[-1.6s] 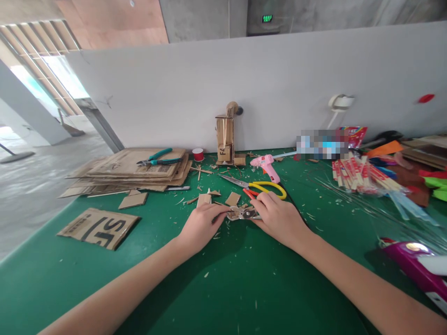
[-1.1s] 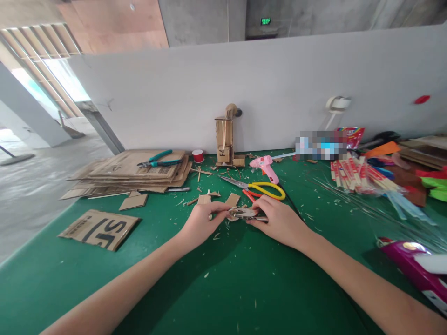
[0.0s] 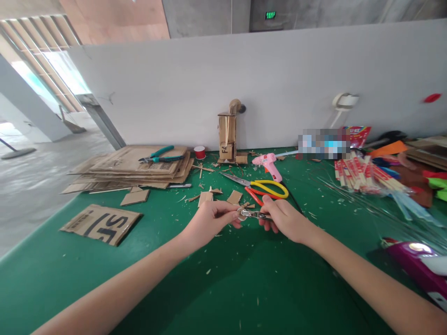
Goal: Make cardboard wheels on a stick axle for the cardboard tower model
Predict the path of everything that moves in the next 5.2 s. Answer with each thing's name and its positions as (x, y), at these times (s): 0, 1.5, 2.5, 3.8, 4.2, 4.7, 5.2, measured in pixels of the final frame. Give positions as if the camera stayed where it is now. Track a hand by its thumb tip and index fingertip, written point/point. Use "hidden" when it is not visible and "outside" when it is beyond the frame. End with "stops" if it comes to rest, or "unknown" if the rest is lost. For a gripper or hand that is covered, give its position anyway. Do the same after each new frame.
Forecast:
silver metal pliers: (256, 215) (258, 220) (248, 234) (252, 199) (262, 199) (262, 207) (270, 186)
left hand: (239, 214)/(246, 213) (238, 224)/(250, 213) (251, 245)/(240, 242) (245, 219)/(241, 214) (250, 215)/(245, 213) (278, 160)/(262, 195) (268, 155)/(255, 195)
right hand: (261, 195)/(263, 226) (270, 203)/(268, 221) (253, 220)/(259, 230) (275, 151)/(256, 186) (292, 145)/(274, 185) (271, 154)/(256, 184) (266, 152)/(258, 187)

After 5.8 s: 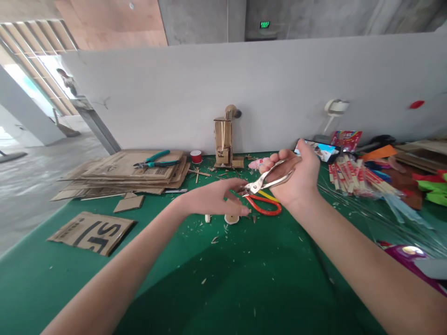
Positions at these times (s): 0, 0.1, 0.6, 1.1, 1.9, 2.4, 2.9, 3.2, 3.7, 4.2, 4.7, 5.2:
silver metal pliers: (269, 179) (269, 177) (288, 171) hidden hidden (265, 190) stops
small cardboard disc: hidden hidden hidden (218, 200) (216, 196) (214, 181) (217, 182) (217, 182) (216, 181) (219, 183) stops
thin wooden axle stick: (220, 208) (220, 208) (220, 208) (220, 208) (232, 199) (235, 178) (236, 178) (233, 179) (227, 185) (230, 189) stops
left hand: (252, 201)/(254, 184) (249, 201)/(252, 197) (227, 195)/(228, 194) (219, 204)/(219, 207) (220, 205)/(224, 197) (222, 186)/(222, 181) (225, 188)/(225, 183) (225, 188)/(224, 184) (222, 184)/(223, 184) stops
right hand: (298, 136)/(284, 159) (298, 141)/(290, 156) (310, 127)/(290, 158) (243, 208)/(242, 210) (249, 197)/(246, 198) (248, 173)/(245, 174) (247, 176)/(246, 181) (245, 177)/(245, 183) (244, 193)/(241, 195) (240, 199)/(239, 203) (237, 196)/(237, 202) (244, 200)/(234, 199)

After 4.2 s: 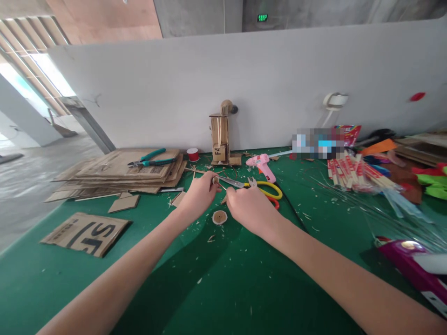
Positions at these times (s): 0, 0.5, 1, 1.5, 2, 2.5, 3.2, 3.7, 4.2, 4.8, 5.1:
small cardboard disc: (214, 181) (216, 179) (215, 180) (215, 181) (218, 186) (218, 189) (219, 188) (217, 184) (212, 173) (224, 179) (224, 180)
thin wooden axle stick: (223, 187) (224, 185) (222, 186) (225, 186) (224, 191) (225, 193) (224, 193) (225, 189) (214, 198) stops
left hand: (214, 183)/(220, 180) (216, 182)/(219, 179) (215, 183)/(220, 181) (215, 184)/(221, 181) (217, 188)/(221, 183) (218, 190)/(221, 185) (217, 191)/(222, 185) (215, 187)/(220, 182) (217, 176)/(212, 173) (229, 184)/(225, 183) (226, 184)/(222, 184)
right hand: (235, 197)/(234, 201) (232, 194)/(232, 200) (239, 198)/(230, 197) (232, 188)/(228, 199) (237, 202)/(228, 199) (232, 193)/(226, 204) (230, 196)/(227, 205) (232, 190)/(228, 196) (225, 191)/(224, 181) (229, 178)/(227, 181) (228, 178)/(227, 183)

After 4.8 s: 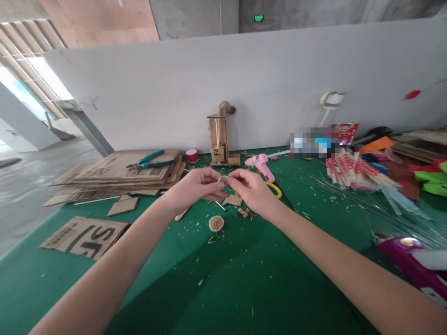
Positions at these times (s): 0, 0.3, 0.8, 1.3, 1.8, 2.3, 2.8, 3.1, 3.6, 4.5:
small cardboard disc: (223, 181) (223, 181) (222, 189) (220, 219) (214, 222) (214, 218) hidden hidden hidden (216, 194)
larger cardboard disc: (217, 223) (217, 223) (217, 223) (215, 225) (215, 227) (215, 221) (216, 213) (220, 201) (221, 200) (229, 185)
left hand: (228, 185)/(224, 184) (224, 186)/(221, 185) (227, 193)/(224, 192) (213, 219)/(215, 213) (217, 230)/(213, 228) (215, 224)/(217, 225) (214, 209)/(218, 214) (217, 200)/(220, 198) (219, 203)/(221, 191) (216, 196)/(215, 187)
right hand: (227, 179)/(226, 182) (226, 179)/(226, 184) (228, 187)/(228, 190) (226, 219)/(223, 218) (222, 223)/(217, 228) (221, 218)/(217, 222) (223, 213)/(219, 215) (222, 200)/(222, 205) (225, 198)/(222, 203) (233, 185)/(229, 189)

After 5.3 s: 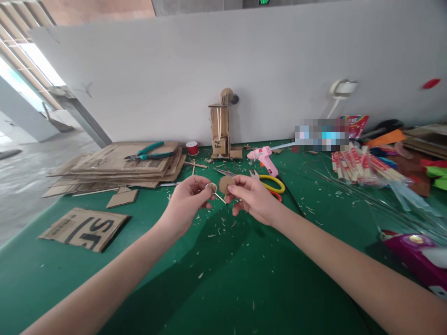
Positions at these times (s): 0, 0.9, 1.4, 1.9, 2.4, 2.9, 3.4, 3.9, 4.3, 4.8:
small cardboard disc: (212, 188) (209, 184) (196, 177) (197, 179) (198, 178) hidden hidden hidden hidden hidden
larger cardboard disc: (226, 184) (215, 190) (201, 182) (204, 182) (203, 181) (207, 182) (215, 184) stops
thin wooden axle stick: (220, 198) (222, 200) (218, 195) (217, 189) (214, 192) (214, 194) (221, 193) stops
left hand: (218, 185)/(213, 187) (213, 192)/(212, 182) (202, 186)/(196, 175) (205, 186)/(198, 176) (205, 185)/(198, 175) (206, 189)/(210, 180) (209, 188)/(213, 181) (207, 182)/(208, 177) (209, 183)/(214, 177) (209, 184)/(217, 180)
right hand: (226, 186)/(227, 187) (225, 204)/(224, 203) (232, 197)/(230, 200) (232, 190)/(224, 190) (222, 203)/(222, 211) (218, 204)/(213, 194) (222, 199)/(218, 183) stops

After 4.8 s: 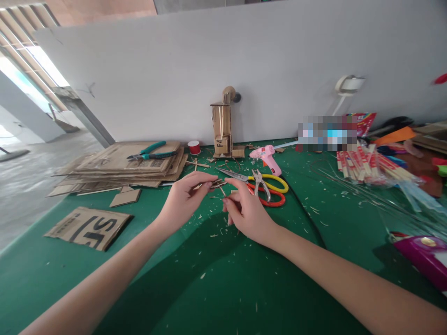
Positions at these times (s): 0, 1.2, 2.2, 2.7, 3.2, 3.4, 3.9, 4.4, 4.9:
larger cardboard disc: (217, 184) (216, 191) (221, 191) (223, 192) (222, 194) (222, 191) (223, 193) (223, 197) (223, 197)
thin wooden axle stick: (223, 193) (222, 198) (224, 199) (224, 200) (224, 202) (223, 201) (221, 204) (223, 211) (223, 211)
left hand: (211, 183)/(219, 179) (213, 195)/(217, 189) (217, 198)/(220, 190) (219, 198)/(222, 191) (219, 199)/(223, 193) (219, 198)/(223, 189) (216, 197)/(226, 191) (213, 199)/(222, 194) (215, 199)/(224, 195)
right hand: (227, 200)/(222, 182) (225, 202)/(222, 190) (227, 202)/(222, 185) (227, 200)/(223, 187) (226, 197)/(218, 185) (226, 197)/(218, 185) (225, 199)/(216, 184) (230, 197)/(221, 195) (230, 198)/(222, 199)

